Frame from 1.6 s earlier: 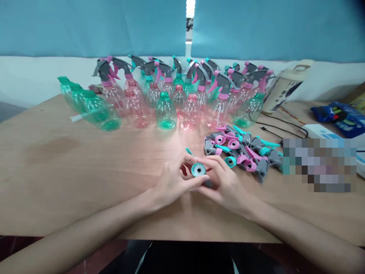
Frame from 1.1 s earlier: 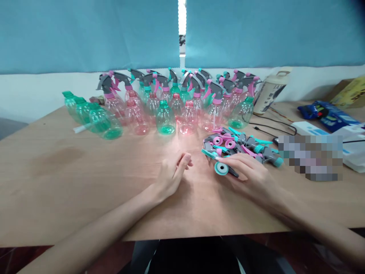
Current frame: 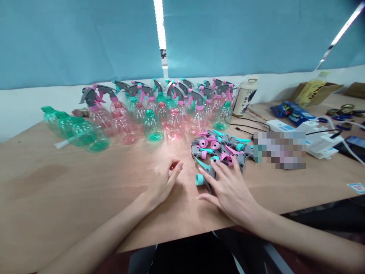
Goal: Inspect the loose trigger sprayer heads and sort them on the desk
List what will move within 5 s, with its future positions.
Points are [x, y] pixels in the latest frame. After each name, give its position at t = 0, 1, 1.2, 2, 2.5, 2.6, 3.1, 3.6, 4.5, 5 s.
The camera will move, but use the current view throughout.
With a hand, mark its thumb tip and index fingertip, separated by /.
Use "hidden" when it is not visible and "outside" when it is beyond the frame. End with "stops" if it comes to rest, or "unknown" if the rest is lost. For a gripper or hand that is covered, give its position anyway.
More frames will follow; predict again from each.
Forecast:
teal and gray trigger sprayer head: [206, 176] hidden hidden [210, 162] stops
pink and gray trigger sprayer head: [202, 144] [202, 144] [202, 144] [202, 144] [201, 141] [200, 140] [167, 151] [162, 158] [176, 167] [175, 165]
left hand: [182, 165]/[181, 168] [198, 155]/[204, 149] [201, 158]/[206, 151] [202, 157]/[205, 150] [198, 142]/[206, 142] [200, 142]/[206, 141] [169, 152]/[166, 145] [170, 161]/[165, 153] [181, 173]/[182, 162] [179, 169]/[179, 161]
right hand: [198, 196]/[199, 168] [198, 167]/[204, 155] [203, 169]/[206, 159] [215, 160]/[218, 140] [202, 164]/[208, 141] [201, 163]/[208, 139] [218, 138]/[220, 129] [241, 151]/[232, 146] [233, 143]/[227, 137] [197, 148]/[194, 141]

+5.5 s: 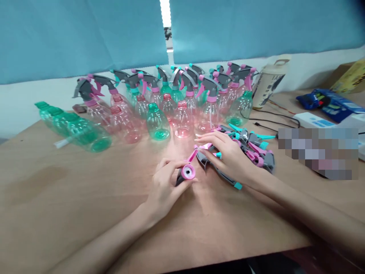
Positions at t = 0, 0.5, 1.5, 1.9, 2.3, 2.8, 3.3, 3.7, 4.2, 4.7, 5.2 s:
pink and gray trigger sprayer head: [186, 172] [184, 173] [192, 180] [191, 179] [191, 179] [185, 173] [187, 178] [186, 176] [181, 170] [190, 181] [192, 181]
left hand: [195, 179]/[190, 168] [193, 180]/[191, 169] [196, 187]/[199, 176] [199, 191]/[200, 183] [200, 193]/[200, 187] [192, 183]/[194, 168] [193, 186]/[198, 170] [192, 183]/[195, 169] [187, 177]/[187, 164] [199, 191]/[199, 174] [198, 193]/[199, 175]
right hand: [203, 151]/[196, 146] [197, 179]/[189, 174] [194, 192]/[193, 180] [195, 186]/[195, 183] [197, 180]/[197, 184] [198, 180]/[198, 183] [195, 187]/[197, 187] [192, 183]/[194, 183] [195, 174]/[191, 175] [194, 182]/[203, 183] [201, 178]/[206, 171]

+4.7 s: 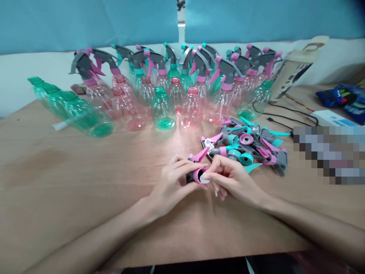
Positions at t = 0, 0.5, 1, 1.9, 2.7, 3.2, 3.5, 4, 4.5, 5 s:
teal and gray trigger sprayer head: [236, 156] [236, 156] [236, 156] [236, 156] [236, 156] [236, 156] [236, 156] [236, 156] [237, 171] [228, 191]
pink and gray trigger sprayer head: [197, 174] [199, 175] [197, 175] [198, 175] [197, 174] [199, 174] [197, 175] [153, 164] [138, 147] [139, 150]
left hand: [206, 186]/[207, 168] [205, 187]/[207, 169] [204, 185]/[207, 169] [206, 184]/[208, 169] [206, 184]/[209, 167] [209, 186]/[214, 159] [206, 187]/[209, 167] [157, 172]/[162, 154] [151, 171]/[153, 156] [209, 193]/[214, 185]
right hand: [203, 176]/[211, 178] [211, 173]/[217, 166] [209, 180]/[208, 167] [207, 179]/[209, 170] [207, 178]/[208, 169] [209, 178]/[210, 179] [207, 179]/[208, 181] [226, 182]/[223, 179] [259, 196]/[250, 180] [243, 217]/[232, 189]

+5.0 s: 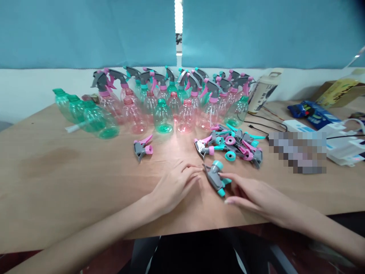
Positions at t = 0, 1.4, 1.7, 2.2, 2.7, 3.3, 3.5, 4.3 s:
teal and gray trigger sprayer head: [215, 178] [186, 158] [188, 162] [188, 168] [185, 169] [188, 172] [188, 172] [190, 175]
left hand: [199, 177]/[204, 173] [191, 159]/[191, 150] [191, 161]/[192, 151] [194, 165]/[195, 154] [193, 167]/[194, 154] [196, 172]/[198, 156] [197, 173]/[199, 157] [198, 177]/[201, 168]
right hand: [225, 195]/[219, 178] [203, 152]/[200, 149] [196, 172]/[191, 159] [198, 166]/[194, 163] [195, 164]/[188, 162] [196, 165]/[192, 165] [197, 167]/[196, 165] [196, 176]/[198, 168]

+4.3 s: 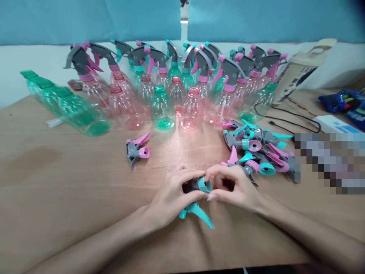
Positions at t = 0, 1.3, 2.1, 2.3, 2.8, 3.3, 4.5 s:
teal and gray trigger sprayer head: [195, 194] [189, 186] [194, 181] [195, 182] [198, 185] [198, 187] [194, 178]
left hand: [205, 195]/[210, 183] [200, 184]/[203, 166] [197, 180]/[200, 165] [199, 181]/[203, 167] [204, 185]/[206, 169] [204, 185]/[206, 170] [198, 176]/[198, 168]
right hand: [204, 196]/[206, 184] [205, 183]/[211, 178] [208, 167]/[213, 175] [209, 170]/[217, 178] [207, 188]/[221, 190] [203, 180]/[213, 170] [209, 171]/[201, 173]

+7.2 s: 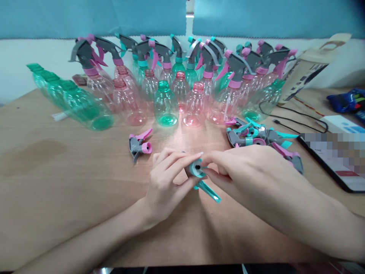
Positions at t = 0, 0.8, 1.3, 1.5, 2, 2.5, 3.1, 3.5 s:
teal and gray trigger sprayer head: [197, 173] [165, 142] [160, 146] [164, 162] [167, 163] [164, 144] stops
pink and gray trigger sprayer head: hidden [243, 170] [243, 170] [243, 170] [243, 170] [243, 170] [246, 161] [203, 156]
left hand: [200, 172]/[202, 159] [171, 130]/[166, 121] [165, 138]/[151, 155] [165, 139]/[149, 148] [169, 169]/[172, 169] [213, 157]/[211, 157] [244, 164]/[237, 166] [207, 163]/[203, 155]
right hand: [221, 166]/[221, 181] [212, 153]/[213, 154] [213, 152]/[215, 150] [214, 152]/[216, 148] [263, 122]/[260, 116] [263, 139]/[259, 130] [250, 144]/[249, 141] [236, 153]/[227, 149]

